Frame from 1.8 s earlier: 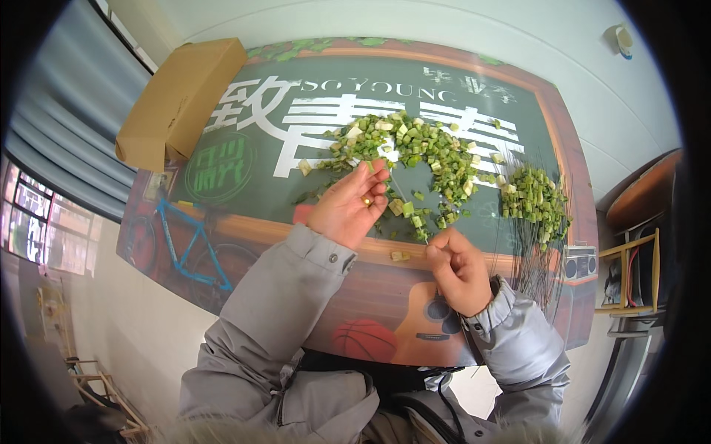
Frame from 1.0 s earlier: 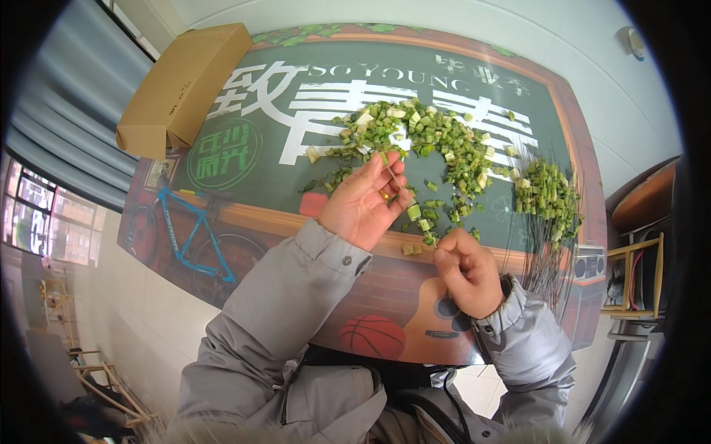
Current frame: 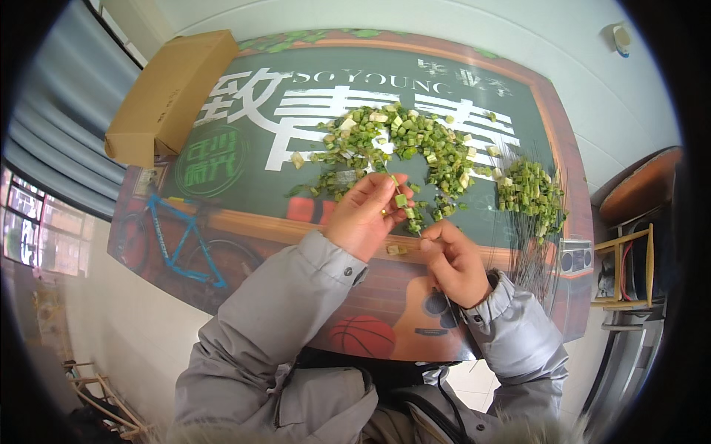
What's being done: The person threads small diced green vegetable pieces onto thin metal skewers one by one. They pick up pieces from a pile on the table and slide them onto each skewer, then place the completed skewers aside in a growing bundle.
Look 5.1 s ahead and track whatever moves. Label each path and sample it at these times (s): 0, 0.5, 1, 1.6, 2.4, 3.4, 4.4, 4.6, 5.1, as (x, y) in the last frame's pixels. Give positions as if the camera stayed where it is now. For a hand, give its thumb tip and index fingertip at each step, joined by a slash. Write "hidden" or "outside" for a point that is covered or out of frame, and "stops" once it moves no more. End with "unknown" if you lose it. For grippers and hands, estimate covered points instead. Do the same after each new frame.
thin metal skewer: (421, 236) (439, 233) (553, 230) (553, 241) hidden hidden hidden hidden hidden
thin metal skewer: hidden hidden hidden hidden hidden (448, 260) (455, 228) (456, 223) (448, 228)
diced green vegetable piece: (398, 191) (425, 163) hidden hidden hidden hidden hidden hidden hidden
left hand: (387, 182)/(397, 180) (383, 165)/(401, 165) (387, 169)/(395, 178) (386, 170)/(394, 181) (384, 171)/(394, 181) (401, 177)/(415, 169) (326, 141)/(319, 135) (390, 173)/(389, 169) (398, 167)/(403, 160)
right hand: (423, 245)/(425, 249) (441, 224)/(439, 227) (557, 223)/(560, 229) (560, 231)/(562, 237) (562, 239)/(570, 236) (451, 279)/(452, 268) (454, 205)/(447, 216) (459, 204)/(448, 215) (446, 214)/(432, 220)

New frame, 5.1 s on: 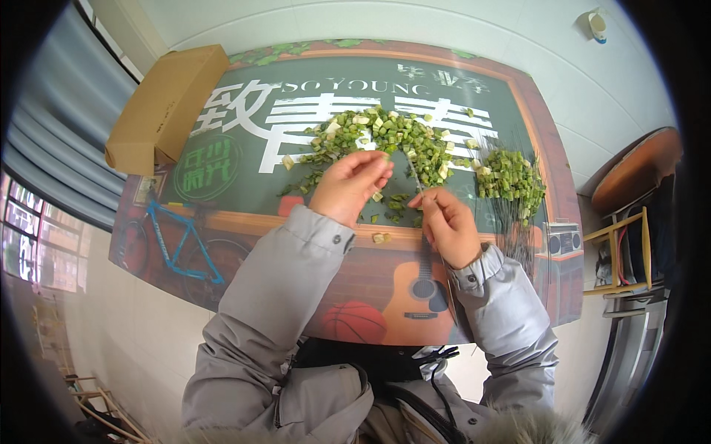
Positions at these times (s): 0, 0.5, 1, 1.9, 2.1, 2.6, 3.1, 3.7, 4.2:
thin metal skewer: (429, 215) (401, 219) (404, 216) (411, 211) (412, 227) (404, 213) (411, 219) (422, 215) (421, 214)
pale green vegetable piece: (389, 155) (367, 157) (370, 161) (405, 194) (388, 178) (389, 181) (403, 194) (415, 188) (414, 188)
left hand: (378, 162)/(384, 156) (356, 158)/(369, 156) (360, 160)/(372, 159) (395, 190)/(400, 190) (374, 171)/(380, 171) (383, 176)/(386, 176) (395, 189)/(401, 189) (348, 151)/(351, 143) (363, 176)/(366, 168)
right hand: (426, 202)/(414, 209) (404, 224)/(393, 225) (407, 221)/(397, 222) (410, 215)/(403, 214) (407, 220)/(402, 222) (407, 221)/(405, 227) (411, 218)/(409, 226) (420, 206)/(417, 218) (420, 206)/(418, 217)

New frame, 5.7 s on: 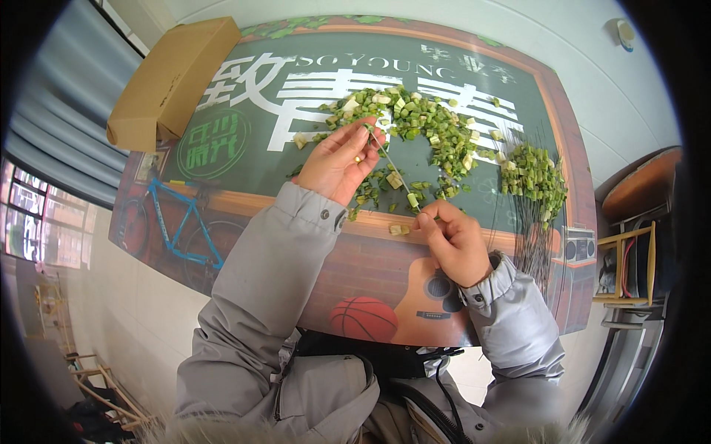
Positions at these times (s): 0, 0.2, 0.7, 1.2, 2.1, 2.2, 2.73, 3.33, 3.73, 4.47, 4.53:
thin metal skewer: (420, 214) (420, 215) (427, 215) (428, 214) (437, 206) (437, 205) (428, 210) (422, 215) (421, 215) (426, 211) (426, 210)
pale green vegetable piece: (413, 200) (414, 201) (419, 196) (419, 195) (429, 183) (429, 182) (421, 197) (416, 204) (416, 204) (420, 199) (420, 198)
diced green vegetable piece: (369, 129) (372, 131) (408, 172) (415, 180) (425, 170) (425, 169) (414, 184) (409, 191) (410, 190) (415, 184) (415, 183)
diced green vegetable piece: hidden hidden hidden hidden hidden (367, 123) (360, 124) (371, 128) (376, 135) (405, 167) (405, 167)
left hand: (360, 131)/(372, 122) (363, 133)/(375, 125) (398, 173)/(408, 168) (405, 182)/(417, 173) (368, 131)/(375, 121) (369, 127)/(371, 116) (349, 126)/(364, 127) (358, 131)/(375, 126) (368, 143)/(379, 132) (397, 173)/(405, 163) (397, 174)/(405, 164)
right hand: (423, 220)/(421, 230) (422, 223)/(421, 230) (426, 218)/(424, 225) (428, 215)/(425, 224) (436, 201)/(431, 213) (437, 201)/(431, 212) (429, 214)/(425, 223) (426, 221)/(422, 231) (426, 222)/(422, 230) (431, 220)/(426, 226) (431, 220)/(426, 226)

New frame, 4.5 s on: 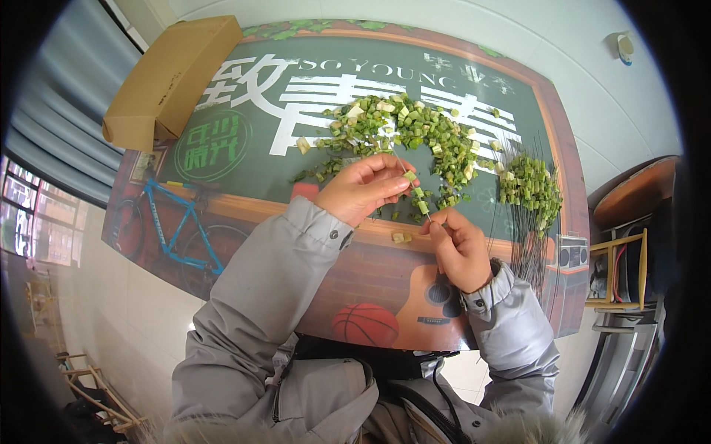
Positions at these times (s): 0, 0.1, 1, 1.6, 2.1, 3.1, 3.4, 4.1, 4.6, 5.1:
thin metal skewer: (429, 220) (429, 219) (445, 205) (441, 206) (426, 215) (421, 222) (424, 220) (429, 217) (430, 215) (438, 217)
pale green vegetable piece: (423, 208) (423, 207) (442, 187) (436, 186) (421, 202) (416, 209) (418, 207) (424, 203) (425, 202) (433, 191)
diced green vegetable piece: (419, 193) (419, 192) (439, 173) (433, 173) (416, 188) (410, 196) (413, 194) (419, 190) (420, 189) (432, 177)
diced green vegetable piece: (410, 176) (410, 176) (436, 158) (430, 157) (408, 175) (402, 182) (406, 181) (414, 177) (416, 177) (430, 166)
diced green vegetable piece: hidden hidden hidden hidden (369, 131) (375, 135) (379, 138) (407, 162) (409, 162) (428, 153)
left hand: (402, 182)/(409, 172) (402, 183)/(410, 173) (357, 139)/(359, 135) (361, 132)/(360, 123) (359, 136)/(363, 129) (367, 144)/(369, 128) (373, 146)/(371, 131) (399, 173)/(397, 158) (403, 171)/(402, 156) (392, 157)/(391, 160)
right hand: (433, 228)/(428, 234) (433, 228)/(428, 234) (448, 205)/(441, 214) (442, 208)/(436, 216) (432, 222)/(427, 229) (428, 230)/(421, 236) unknown

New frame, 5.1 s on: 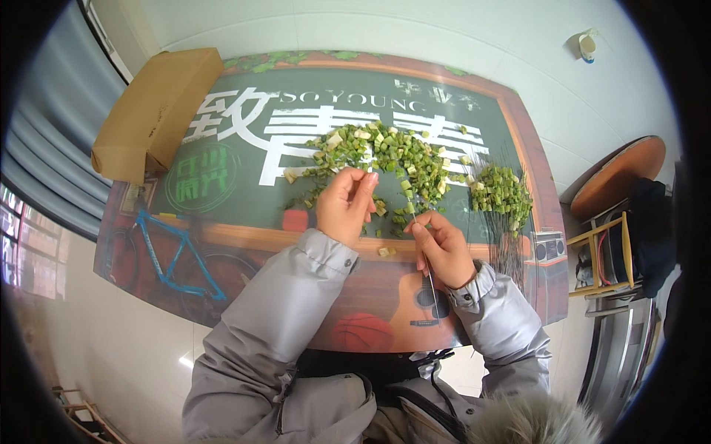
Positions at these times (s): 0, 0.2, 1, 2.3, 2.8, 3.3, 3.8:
thin metal skewer: (418, 230) (468, 217) hidden hidden hidden hidden hidden
thin metal skewer: hidden hidden hidden (443, 226) (441, 227) (431, 218) (403, 233)
left hand: (372, 181)/(371, 183) (366, 175)/(363, 168) (369, 175)/(366, 164) (324, 153)/(321, 146) (362, 167)/(362, 159) (365, 156)/(367, 150) (350, 170)/(358, 168)
right hand: (417, 225)/(412, 232) (461, 215)/(457, 219) (536, 230)/(544, 228) (437, 201)/(435, 219) (439, 199)/(433, 208) (434, 199)/(427, 209) (405, 235)/(403, 238)

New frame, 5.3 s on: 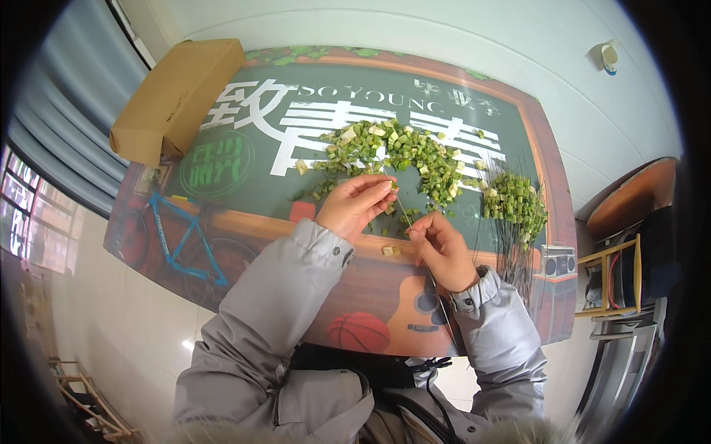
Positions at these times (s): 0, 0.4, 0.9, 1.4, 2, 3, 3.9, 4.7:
thin metal skewer: (416, 235) (420, 251) (422, 238) (439, 226) (438, 226) (412, 238) (410, 240) (419, 233)
diced green vegetable piece: (394, 185) (405, 202) (410, 208) (433, 196) (434, 194) (404, 224) (401, 226) (412, 212)
diced green vegetable piece: hidden hidden hidden hidden hidden (361, 159) (367, 164) (404, 193)
left hand: (384, 186)/(392, 181) (395, 199)/(398, 188) (401, 206)/(404, 191) (353, 167)/(350, 154) (352, 149)/(357, 142) (352, 159)/(365, 156) (363, 167)/(374, 168) (395, 192)/(407, 191)
right hand: (412, 235)/(414, 234) (415, 234)/(418, 235) (419, 230)/(418, 231) (439, 210)/(438, 213) (434, 210)/(434, 212) (413, 245)/(417, 248) (410, 246)/(414, 248) (419, 235)/(421, 238)

